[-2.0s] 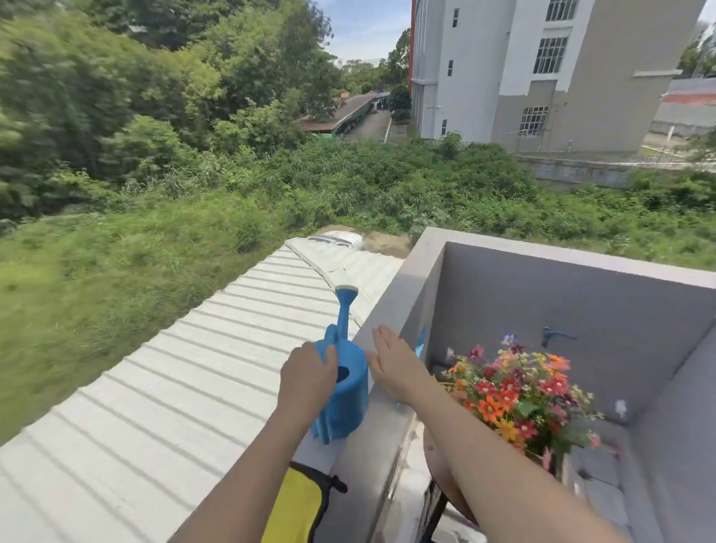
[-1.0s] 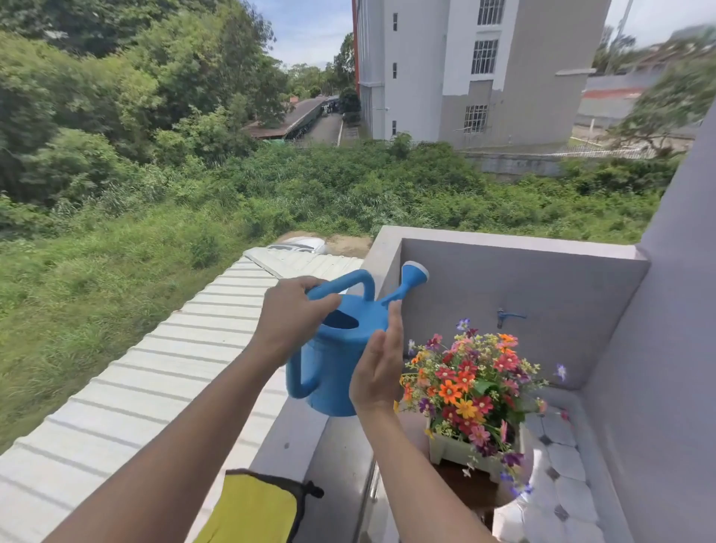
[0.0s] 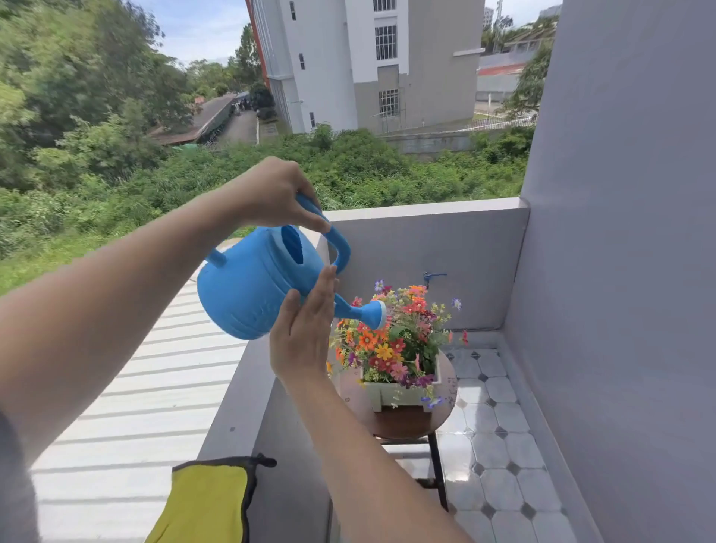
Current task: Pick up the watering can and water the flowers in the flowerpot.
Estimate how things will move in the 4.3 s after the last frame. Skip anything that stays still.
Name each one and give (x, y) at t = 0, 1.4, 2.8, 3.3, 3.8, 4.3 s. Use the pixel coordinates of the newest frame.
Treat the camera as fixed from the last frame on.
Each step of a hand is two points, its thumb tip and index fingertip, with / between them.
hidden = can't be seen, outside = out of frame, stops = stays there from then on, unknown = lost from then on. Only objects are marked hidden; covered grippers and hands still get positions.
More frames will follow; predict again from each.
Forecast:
blue watering can: (263, 282) (246, 286) (247, 270) (271, 244) (277, 256) (229, 270)
left hand: (333, 227)/(318, 218) (327, 233)/(311, 228) (324, 221)/(312, 218) (337, 186)/(323, 185) (348, 203)/(336, 202) (307, 219)/(295, 218)
right hand: (293, 285)/(328, 262) (278, 296)/(319, 270) (277, 282)/(305, 253) (304, 248)/(322, 228) (308, 260)/(323, 239) (266, 283)/(282, 257)

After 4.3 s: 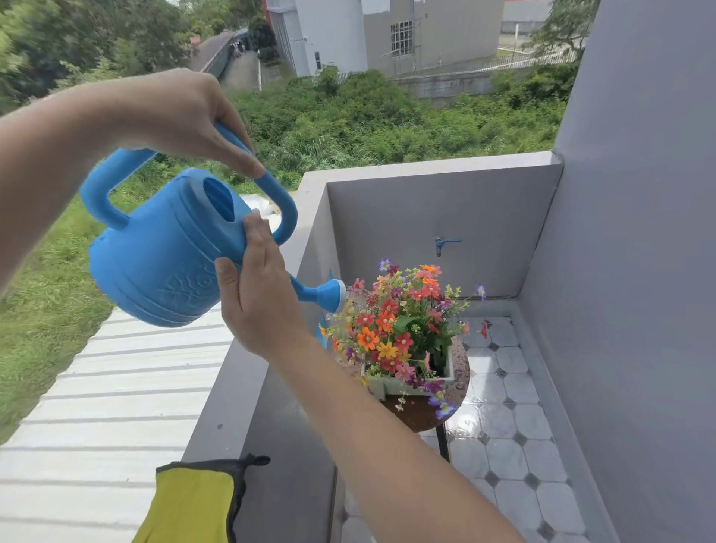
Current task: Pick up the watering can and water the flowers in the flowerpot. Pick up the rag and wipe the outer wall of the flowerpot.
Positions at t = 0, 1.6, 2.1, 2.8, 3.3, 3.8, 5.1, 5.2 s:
blue watering can: (170, 247) (197, 244) hidden hidden (233, 217) (194, 318) (198, 348) (198, 348)
left hand: (273, 175)/(259, 173) (310, 176)/(294, 170) unknown
right hand: (225, 262)/(251, 226) (248, 249)/(279, 222) unknown

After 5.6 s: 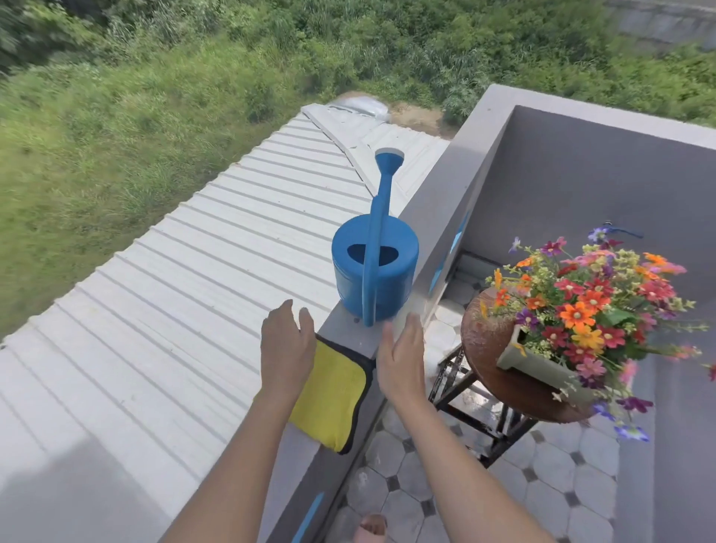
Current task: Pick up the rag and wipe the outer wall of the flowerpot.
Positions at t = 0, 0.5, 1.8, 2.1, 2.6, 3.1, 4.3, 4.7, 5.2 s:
yellow rag with black trim: (327, 392) (322, 384) (473, 402) (453, 366) (474, 340) (493, 301) (505, 283) (517, 281) (559, 311)
pale green flowerpot with colorful flowers: (576, 334) (576, 334) (576, 334) (566, 341) (556, 332) (553, 312) (563, 304) stops
left hand: (302, 315)/(294, 314) (305, 341)/(291, 350) (466, 386)/(472, 388) (453, 355)/(445, 351) (467, 318)/(475, 319) (516, 316)/(494, 316) (515, 287)/(512, 270) (528, 288)/(529, 270) (569, 326)/(583, 304)
right hand: (379, 327)/(405, 315) (341, 361)/(361, 362) (651, 437)/(627, 437) (599, 380)/(600, 380) (574, 367)/(580, 372) (579, 323)/(564, 323) (596, 328)/(573, 326) stops

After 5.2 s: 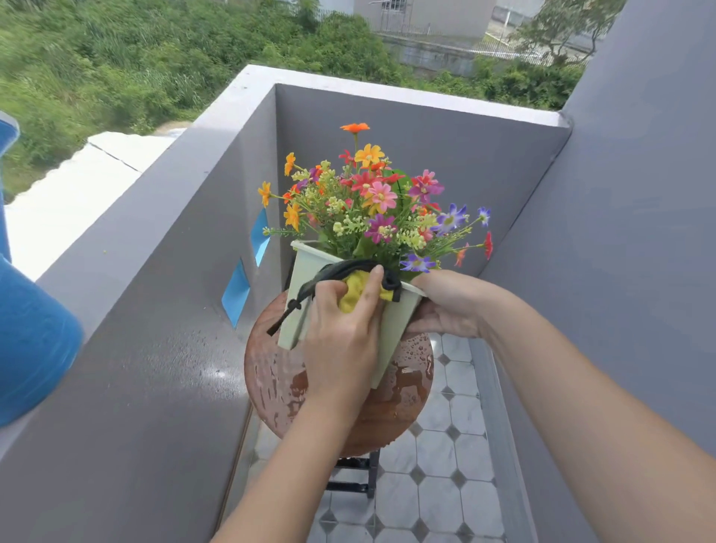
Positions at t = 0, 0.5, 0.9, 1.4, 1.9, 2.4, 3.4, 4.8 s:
yellow rag with black trim: (356, 288) (373, 367) (365, 355) (291, 338) (294, 330) (289, 317) (382, 317) (356, 264)
pale green flowerpot with colorful flowers: (362, 278) (357, 279) (360, 271) (369, 276) (375, 290) (372, 292) (406, 281) (416, 275)
left hand: (371, 304)/(379, 269) (370, 376)/(402, 361) (353, 360)/(388, 339) (302, 351)/(296, 306) (296, 283)/(313, 297) (321, 268)/(313, 290) (384, 266)/(371, 293) (358, 281)/(350, 252)
right hand: (409, 296)/(385, 300) (408, 294)/(390, 300) (412, 293)/(392, 296) (418, 289)/(396, 296) (427, 301)/(407, 310) (424, 288)/(419, 305) (401, 284)/(440, 294) (436, 292)/(448, 291)

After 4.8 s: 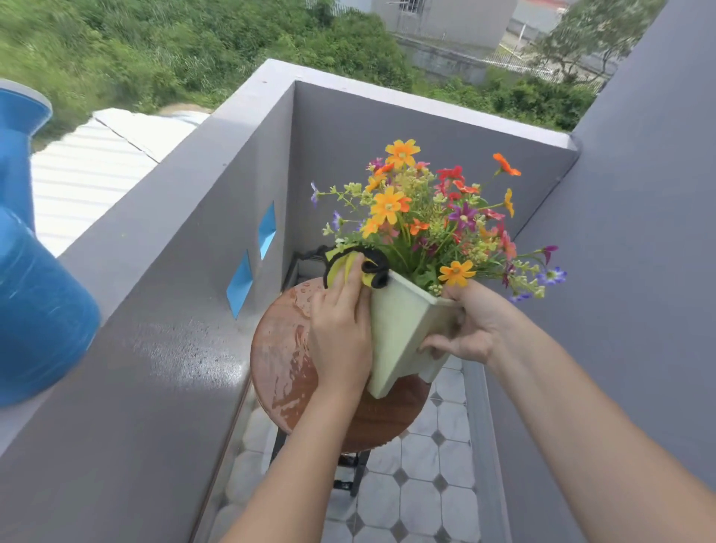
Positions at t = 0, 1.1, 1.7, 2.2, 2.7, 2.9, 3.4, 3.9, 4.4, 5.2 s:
yellow rag with black trim: (354, 269) (304, 334) (307, 333) (308, 347) (309, 345) (314, 352) (323, 315) (304, 320) (306, 302) (340, 296)
pale green flowerpot with colorful flowers: (412, 286) (392, 315) (389, 314) (376, 307) (381, 315) (386, 320) (393, 320) (382, 317) (378, 312) (376, 304)
left hand: (355, 286)/(349, 256) (350, 327)/(328, 305) (348, 331)/(326, 324) (335, 337)/(318, 342) (301, 323)/(306, 301) (307, 322)/(322, 321) (316, 305)/(323, 283) (304, 299)/(307, 277) (330, 312)/(328, 288) (347, 308)/(342, 289)
right hand: (430, 303)/(442, 303) (432, 319)/(417, 314) (451, 369)/(466, 348) (402, 318)/(411, 316) (388, 322)/(406, 338) (392, 329)/(406, 342) (408, 332)/(419, 334) (405, 327)/(411, 328) (419, 318)/(429, 330) (402, 332)/(403, 321)

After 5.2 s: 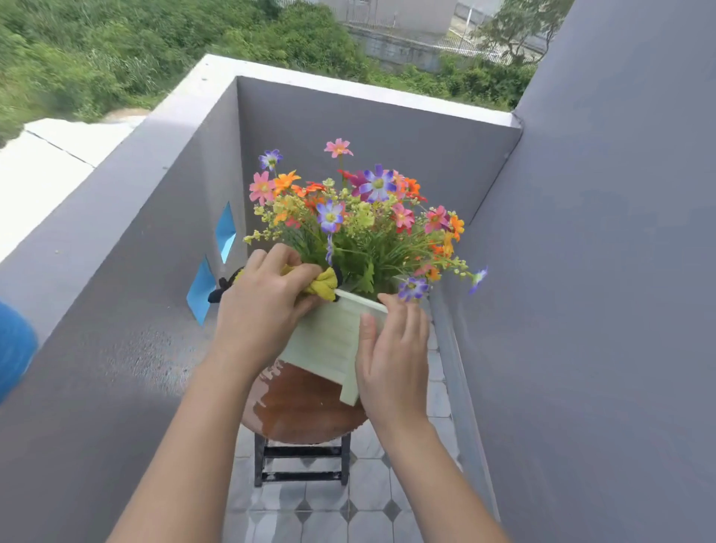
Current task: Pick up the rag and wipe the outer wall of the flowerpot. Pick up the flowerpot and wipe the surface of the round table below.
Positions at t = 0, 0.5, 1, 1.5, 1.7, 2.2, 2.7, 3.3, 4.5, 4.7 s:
yellow rag with black trim: (313, 282) (312, 297) (278, 284) (298, 303) (273, 317) (268, 317) (261, 340) (285, 344) (317, 304) (327, 374)
pale green flowerpot with colorful flowers: (349, 286) (355, 291) (354, 292) (357, 293) (354, 294) (348, 304) (353, 309) (354, 306) (467, 232) (479, 237)
left hand: (321, 293)/(314, 275) (332, 317)/(331, 290) (290, 304)/(284, 278) (322, 317)/(305, 291) (259, 303)/(278, 316) (277, 281)/(290, 275) (269, 307)/(284, 291) (288, 272)/(291, 319) (299, 321)/(305, 313) (344, 397)/(344, 364)
right hand: (375, 308)/(377, 299) (385, 309)/(381, 331) (386, 308)/(384, 330) (386, 307)/(385, 331) (387, 308)/(386, 332) (399, 310)/(399, 335) (405, 313)/(406, 340) (406, 310)/(406, 336) (488, 282)/(490, 269) (496, 286)/(497, 271)

